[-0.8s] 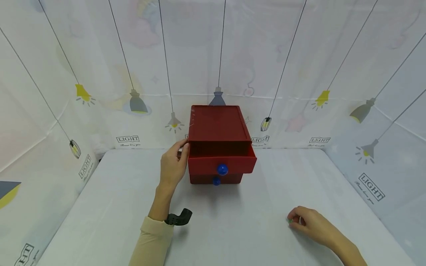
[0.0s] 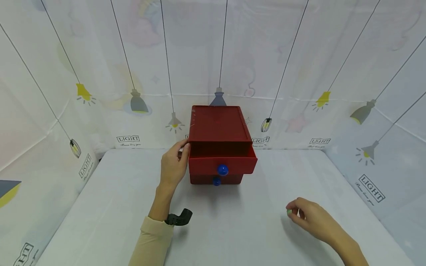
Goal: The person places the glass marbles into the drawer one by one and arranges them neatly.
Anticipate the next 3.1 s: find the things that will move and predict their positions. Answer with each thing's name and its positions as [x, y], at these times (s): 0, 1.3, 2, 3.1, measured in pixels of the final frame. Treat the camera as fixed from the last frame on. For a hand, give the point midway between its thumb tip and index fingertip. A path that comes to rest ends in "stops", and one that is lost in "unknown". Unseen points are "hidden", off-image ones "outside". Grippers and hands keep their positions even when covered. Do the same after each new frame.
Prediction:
small green glass marble: [289, 212] [281, 194] [279, 194] [263, 156]
right hand: [291, 211] [284, 195] [284, 195] [269, 159]

